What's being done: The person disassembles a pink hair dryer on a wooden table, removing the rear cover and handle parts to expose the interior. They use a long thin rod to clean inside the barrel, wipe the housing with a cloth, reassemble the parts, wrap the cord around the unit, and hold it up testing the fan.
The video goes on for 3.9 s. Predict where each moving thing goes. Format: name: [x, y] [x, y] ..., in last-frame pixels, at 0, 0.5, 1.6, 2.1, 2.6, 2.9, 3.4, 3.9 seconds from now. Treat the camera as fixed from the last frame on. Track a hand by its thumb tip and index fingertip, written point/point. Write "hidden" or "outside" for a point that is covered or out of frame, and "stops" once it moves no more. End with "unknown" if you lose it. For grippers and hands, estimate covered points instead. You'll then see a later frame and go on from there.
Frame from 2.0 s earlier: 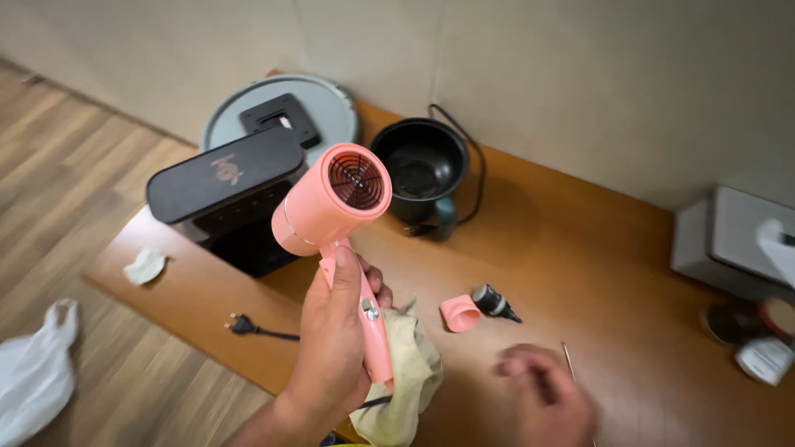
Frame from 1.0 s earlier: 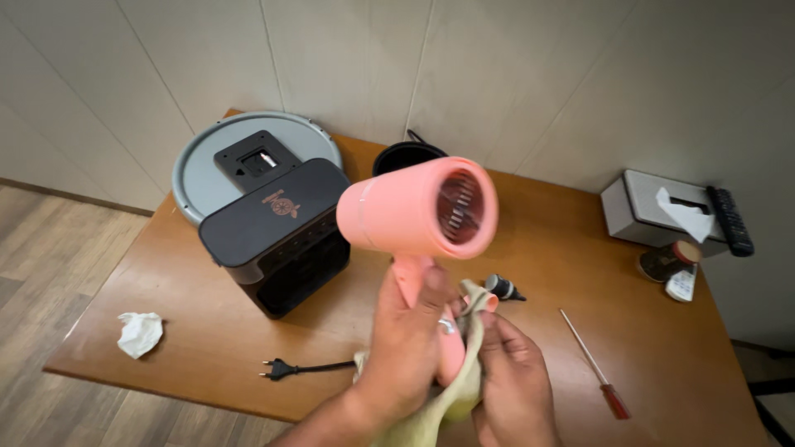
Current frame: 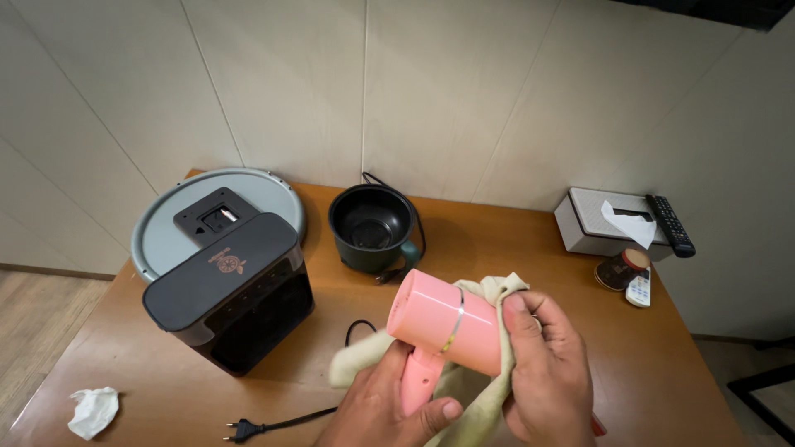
pink hair dryer: [445, 330] [456, 333] [443, 311] [463, 293] [476, 226] [473, 203] [457, 265] [417, 343]
pale yellow cloth: [487, 360] [564, 314] [491, 322] [476, 326] [476, 326] [476, 326] [476, 326] [481, 402]
left hand: [460, 405]/[426, 316] [443, 390]/[437, 337] [431, 370]/[427, 326] [442, 348]/[438, 306] [447, 236]/[449, 223] [431, 181]/[438, 178] [425, 297]/[458, 243] [423, 388]/[379, 300]
right hand: [517, 306]/[500, 302] [633, 289]/[611, 253] [518, 315]/[502, 303] [494, 314]/[488, 252] [511, 217]/[488, 194] [514, 194]/[485, 172] [521, 251]/[457, 228] [456, 427]/[466, 399]

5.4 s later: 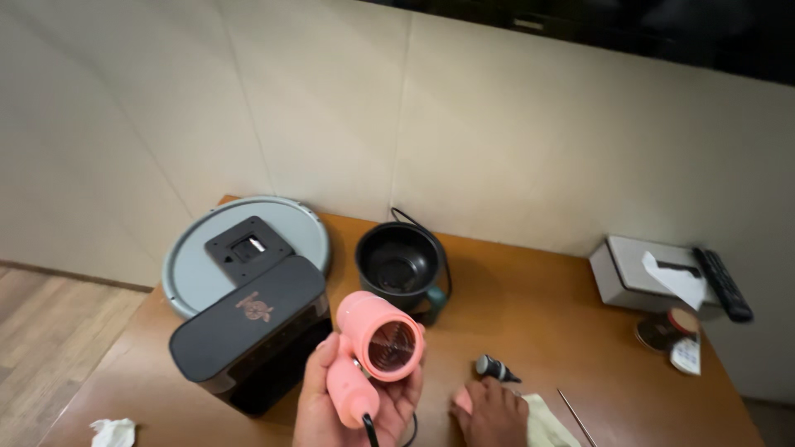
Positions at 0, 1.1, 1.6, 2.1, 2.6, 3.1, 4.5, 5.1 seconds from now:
pink hair dryer: [373, 348] [388, 341] [388, 345] [384, 346] [390, 360] [420, 353] [465, 370] [461, 388]
pink nozzle attachment: [463, 400] [474, 373] [471, 383] [470, 381] [475, 389] [498, 402] [546, 407] [551, 390]
left hand: [333, 334]/[385, 317] [383, 378]/[357, 306] [396, 388]/[341, 305] [386, 383]/[343, 307] [377, 345]/[349, 308] [418, 357]/[374, 277] outside/[445, 408] outside/[458, 425]
right hand: [454, 411]/[470, 378] [466, 404]/[499, 383] [465, 414]/[491, 373] [458, 425]/[476, 357] [453, 410]/[487, 350] [441, 419]/[482, 317] [491, 427]/[494, 337] [504, 439]/[468, 338]

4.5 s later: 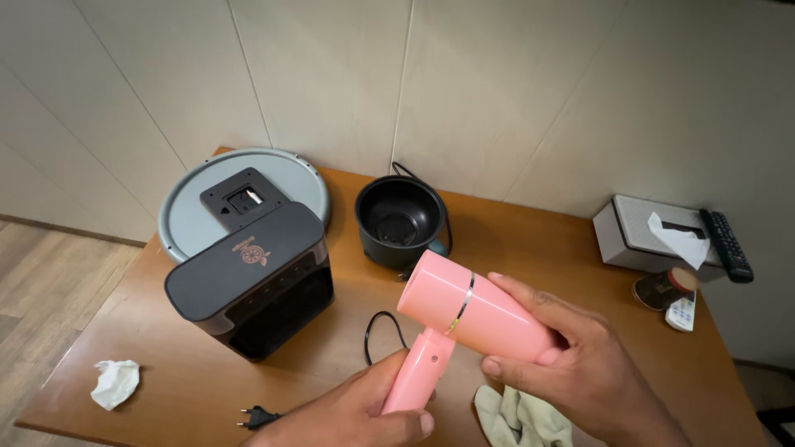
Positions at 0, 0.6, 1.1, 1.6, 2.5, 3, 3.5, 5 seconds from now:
pink hair dryer: [466, 317] [462, 332] [333, 272] [379, 283] [379, 293] [403, 324] [388, 319] [391, 292]
pink nozzle attachment: [549, 348] [556, 329] [338, 179] [445, 182] [399, 231] [417, 274] [397, 273] [394, 236]
left hand: [430, 424]/[445, 353] [448, 421]/[457, 369] [398, 313]/[388, 277] [441, 328]/[446, 304] [418, 386]/[481, 370] [433, 397]/[443, 388] [416, 392]/[431, 366] [442, 405]/[462, 341]
right hand: [491, 370]/[497, 286] [504, 379]/[471, 283] [513, 388]/[470, 352] [431, 411]/[434, 395] [495, 316]/[490, 321] [506, 326]/[488, 323] [490, 419]/[486, 319] [480, 308]/[464, 318]

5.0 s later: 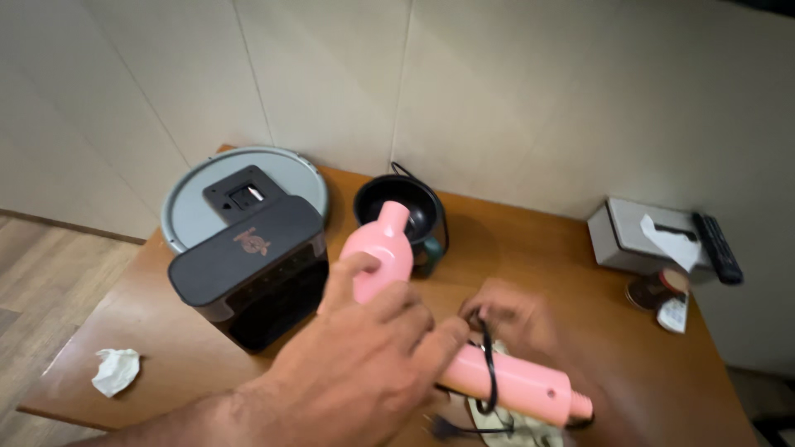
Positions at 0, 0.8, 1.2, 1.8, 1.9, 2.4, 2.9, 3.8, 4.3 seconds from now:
pink hair dryer: [385, 279] [356, 271] [334, 283] [309, 252] [326, 271] [444, 390] [407, 332] [403, 331] [454, 405]
pink nozzle attachment: [389, 226] [360, 214] [356, 234] [308, 206] [340, 224] [383, 306] hidden hidden [391, 319]
left hand: [432, 387]/[453, 325] [395, 369]/[400, 334] [374, 361]/[376, 339] [338, 317]/[356, 288] [361, 341]/[363, 326] [415, 396]/[414, 338] [417, 373]/[390, 273] [401, 373]/[384, 322] [420, 437]/[419, 371]
right hand: [473, 301]/[458, 312] [425, 370]/[420, 368] [486, 361]/[486, 359] outside/[434, 437] [458, 415]/[468, 401] [431, 316]/[426, 333] [416, 327]/[417, 328] [462, 445]/[469, 413] [445, 353]/[449, 343]

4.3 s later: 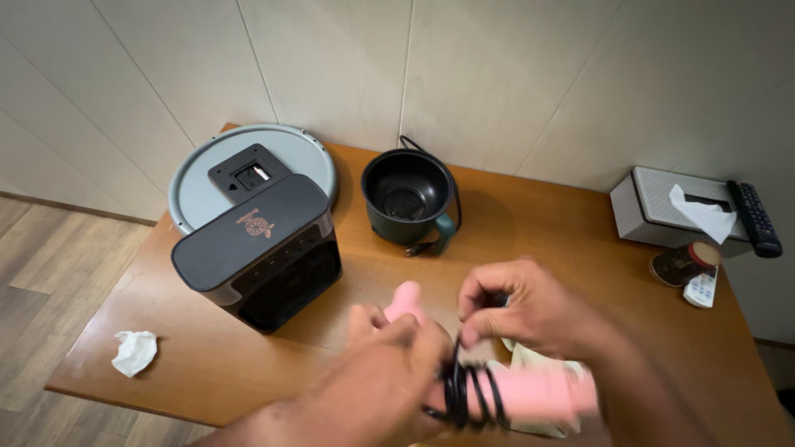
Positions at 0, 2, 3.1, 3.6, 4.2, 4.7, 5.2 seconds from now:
pink hair dryer: [472, 387] [378, 238] [477, 367] [451, 294] [446, 234] [447, 251] outside
pink nozzle attachment: [405, 300] [413, 162] [562, 397] [513, 324] hidden hidden [581, 160]
left hand: [438, 419]/[434, 353] [438, 289]/[426, 262] outside/[446, 405] [410, 372]/[421, 330] [415, 288]/[412, 255] [411, 286]/[397, 247] outside
right hand: [461, 335]/[465, 325] [473, 313]/[459, 302] [532, 401]/[532, 343] [468, 345]/[468, 259] [444, 258]/[460, 209] [443, 271]/[479, 220] [567, 41]/outside

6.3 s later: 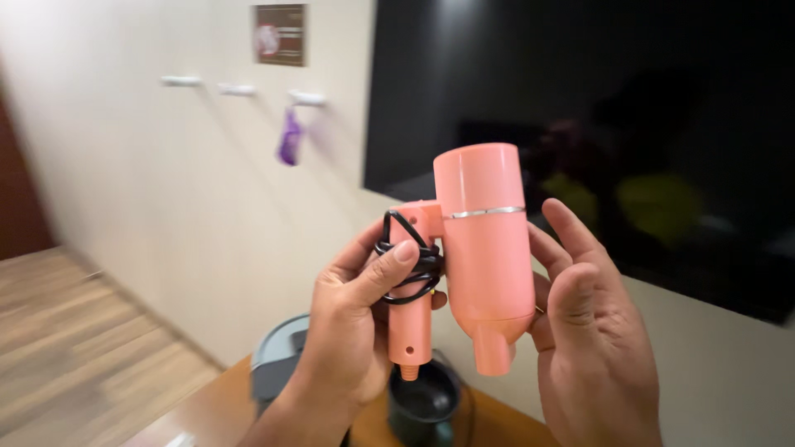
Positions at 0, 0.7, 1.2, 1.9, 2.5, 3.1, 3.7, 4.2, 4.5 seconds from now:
pink hair dryer: [472, 242] outside hidden hidden hidden hidden hidden hidden hidden
pink nozzle attachment: [493, 344] outside hidden hidden hidden hidden hidden hidden hidden
left hand: [406, 245]/[414, 214] outside unknown
right hand: [580, 271]/[541, 211] outside/[153, 361] unknown

